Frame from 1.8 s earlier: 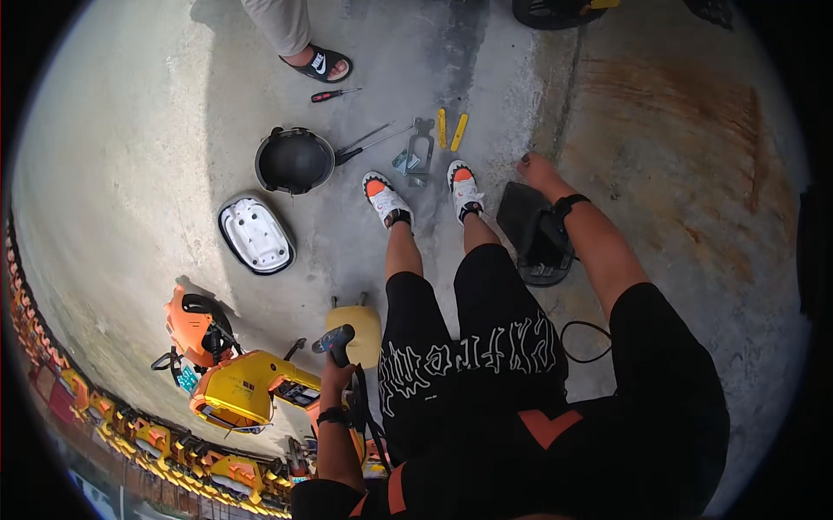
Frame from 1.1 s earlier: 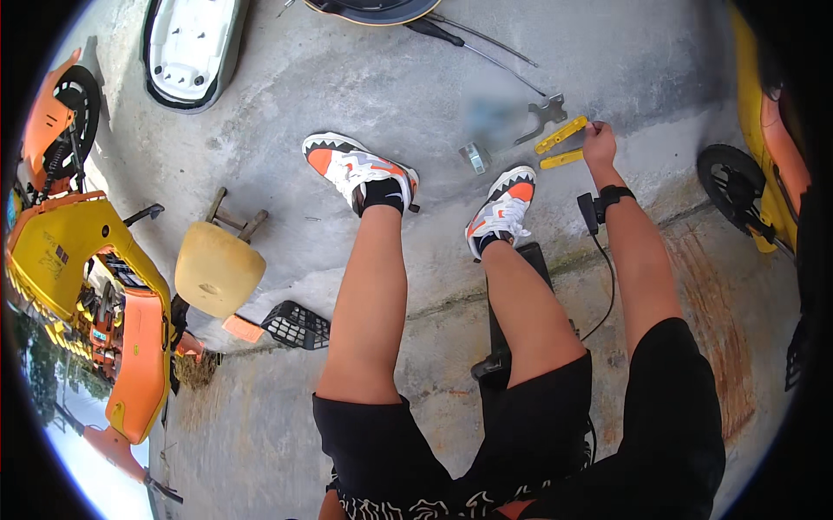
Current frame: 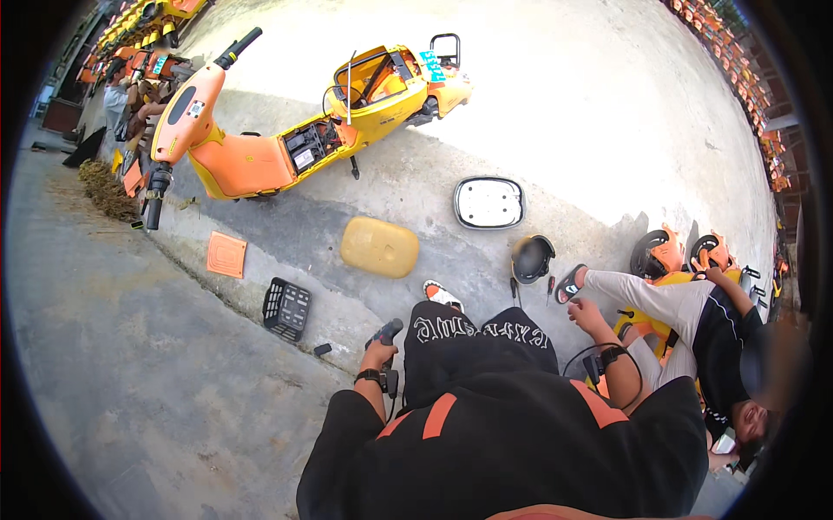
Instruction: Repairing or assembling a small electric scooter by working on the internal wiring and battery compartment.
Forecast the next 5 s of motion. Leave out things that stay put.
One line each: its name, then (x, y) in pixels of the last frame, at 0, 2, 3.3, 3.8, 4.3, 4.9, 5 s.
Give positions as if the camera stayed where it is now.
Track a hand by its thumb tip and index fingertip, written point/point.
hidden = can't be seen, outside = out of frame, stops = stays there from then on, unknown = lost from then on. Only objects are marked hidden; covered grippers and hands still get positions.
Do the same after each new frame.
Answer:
dark blue cordless drill: (387, 335) (317, 202) (370, 169) (390, 220) (345, 210) (306, 203) (300, 202)
orange scooter tail panel with black rack: (440, 62) (438, 51) (448, 66) (457, 76) (465, 87) (474, 97) (477, 102)
left hand: (395, 350)/(388, 348) (323, 203)/(326, 211) (381, 171)/(371, 178) (406, 187)/(400, 199) (378, 207)/(369, 220) (303, 195)/(300, 206) (301, 207)/(298, 203)
right hand: (568, 306)/(569, 306) (435, 60)/(443, 57) (448, 72)/(450, 74) (466, 72)/(467, 74) (475, 88)/(479, 89) (478, 102)/(483, 107) (482, 109)/(489, 115)

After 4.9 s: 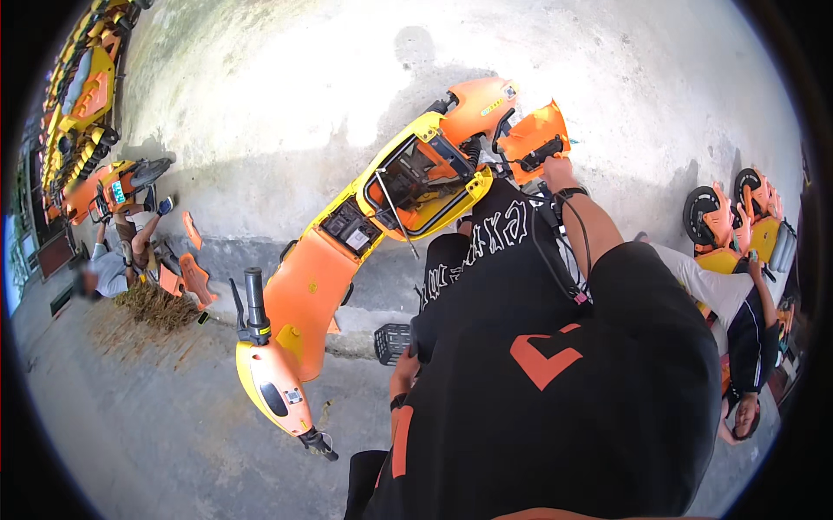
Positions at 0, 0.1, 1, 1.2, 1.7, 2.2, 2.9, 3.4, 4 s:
dark blue cordless drill: (415, 347) (406, 342) hidden hidden (434, 337) (433, 321) (442, 305) (379, 273) (502, 136)
orange scooter tail panel with black rack: (535, 143) (539, 146) (521, 147) (521, 158) (540, 174) (523, 158) (504, 164) stops
left hand: (412, 346)/(406, 342) (413, 353)/(402, 339) (425, 359)/(414, 351) (434, 372)/(420, 361) (437, 358)/(426, 348) (439, 338)/(428, 329) (450, 318)/(445, 312) (403, 298)/(380, 282) (345, 387)/(336, 382)
right hand: (544, 158)/(549, 156) (549, 163)/(555, 161) (529, 160)/(536, 165) (530, 167)/(531, 170) (551, 189)/(555, 189) (538, 160)/(541, 164) (538, 152)/(536, 154) (421, 206)/(427, 199) (490, 140)/(487, 141)

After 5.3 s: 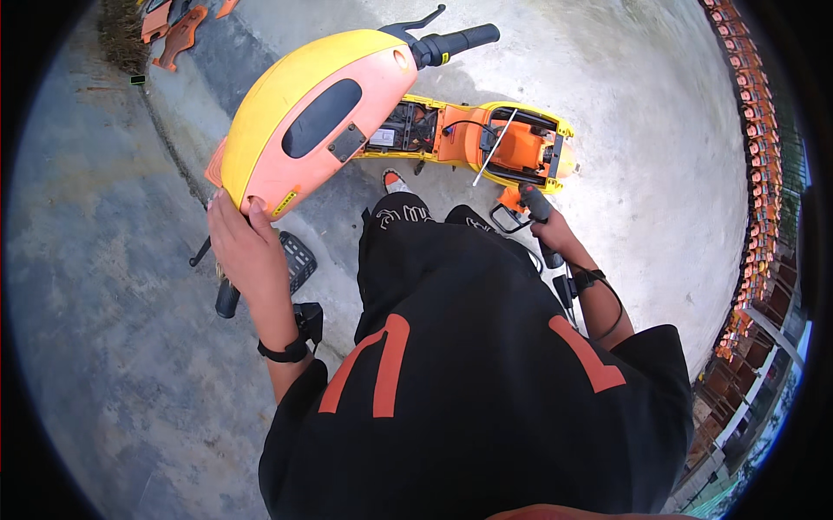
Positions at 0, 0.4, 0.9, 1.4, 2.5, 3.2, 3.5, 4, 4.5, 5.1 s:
dark blue cordless drill: (538, 211) (504, 254) (468, 266) (471, 227) (458, 192) (450, 195) (440, 178) (446, 156) stops
small yellow stool: hidden hidden (414, 261) (400, 271) hidden hidden hidden (389, 244) hidden hidden
left hand: (252, 203)/(227, 189) (383, 258)/(391, 241) (400, 253)/(405, 244) (395, 263)/(405, 255) (421, 192)/(417, 186) (410, 147)/(409, 147) (399, 130)/(396, 128) (393, 134)/(388, 130) (407, 132)/(403, 129) (412, 138)/(406, 136)
right hand: (534, 227)/(535, 206) (508, 274)/(513, 242) (472, 286)/(480, 255) (462, 225)/(461, 225) (451, 188)/(451, 186) (444, 194)/(442, 195) (434, 176)/(433, 174) (438, 159)/(438, 158) stops

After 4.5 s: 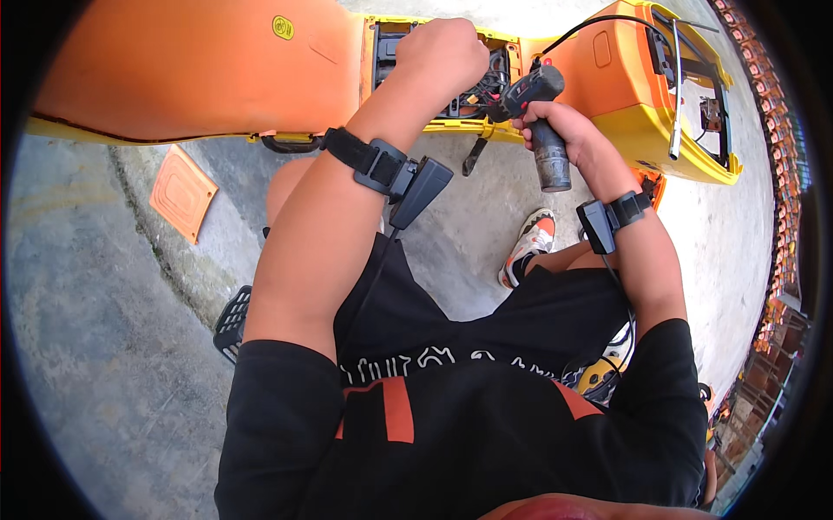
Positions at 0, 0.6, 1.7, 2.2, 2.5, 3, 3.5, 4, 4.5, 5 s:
dark blue cordless drill: (539, 109) (541, 119) (540, 122) (539, 119) (539, 115) (523, 119) (526, 119) (525, 123) (538, 128) (534, 129)
left hand: (474, 46)/(459, 48) (487, 61)/(468, 65) (494, 77)/(485, 74) (483, 84)/(475, 82) (476, 98)/(465, 90) (475, 134)/(471, 112) (481, 124)/(478, 114) (480, 122)/(478, 116) (483, 118)/(475, 116) (467, 100)/(456, 99)
right hand: (526, 116)/(522, 118) (522, 123)/(523, 128) (520, 123)/(520, 129) (517, 120)/(522, 129) (517, 117)/(519, 123) (506, 122)/(509, 133) (509, 121)/(511, 130) (510, 129)/(508, 131) (523, 134)/(522, 133) (519, 137)/(518, 139)

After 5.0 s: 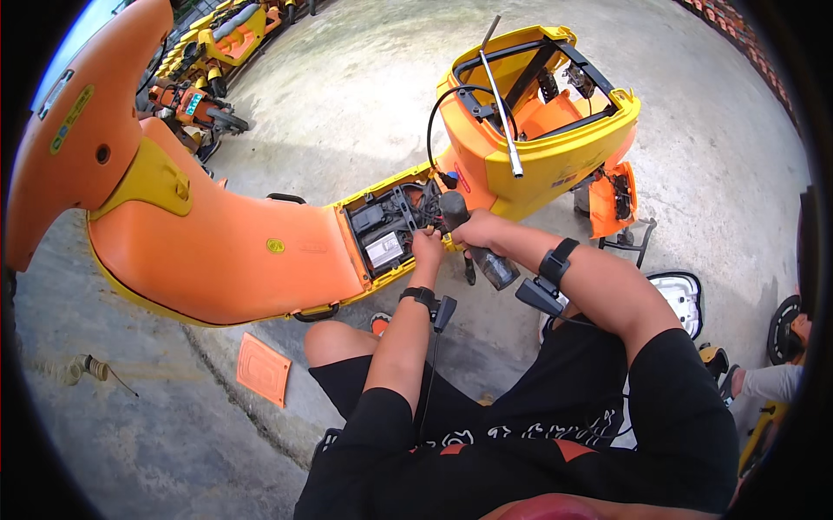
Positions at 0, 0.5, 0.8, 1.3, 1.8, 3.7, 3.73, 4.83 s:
dark blue cordless drill: (465, 227) (464, 211) (449, 215) (446, 204) (428, 158) stops
left hand: (435, 229)/(429, 232) (386, 176)/(392, 172) (394, 164)/(399, 159) (387, 157)/(396, 150) (356, 168)/(358, 157) (348, 162)/(354, 154) stops
right hand: (455, 241)/(461, 241) (451, 220)/(457, 222) (440, 231)/(445, 224) (430, 212)/(434, 216) (414, 162)/(417, 166) stops

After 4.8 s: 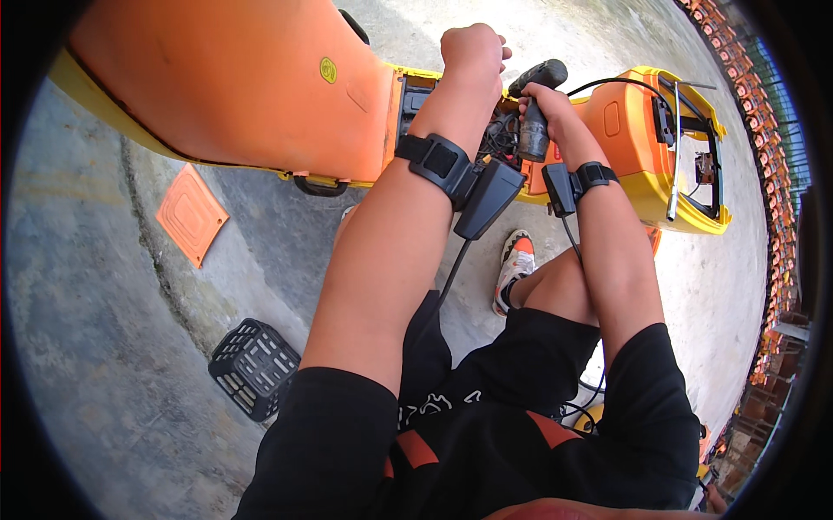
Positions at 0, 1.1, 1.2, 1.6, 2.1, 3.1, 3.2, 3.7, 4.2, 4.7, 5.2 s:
dark blue cordless drill: (538, 97) (540, 97) (540, 97) (539, 97) (536, 95) (580, 107) (583, 117) (599, 142) (606, 119) (570, 73) (610, 95)
left hand: (485, 34)/(492, 33) (472, 28)/(481, 27) (472, 28)/(481, 27) (472, 31)/(481, 29) (469, 38)/(478, 33) (423, 36)/(452, 24) (417, 35)/(445, 26) (427, 35)/(436, 38) (595, 130)/(566, 141) (588, 73)/(599, 106) (644, 160)/(623, 137)
right hand: (524, 90)/(523, 96) (527, 88)/(526, 94) (527, 88)/(526, 94) (526, 88)/(525, 94) (523, 89)/(522, 95) (577, 121)/(551, 92) (577, 132)/(556, 103) (582, 156)/(569, 125) (607, 106)/(599, 89) (590, 99)/(545, 101) (563, 105)/(536, 100)

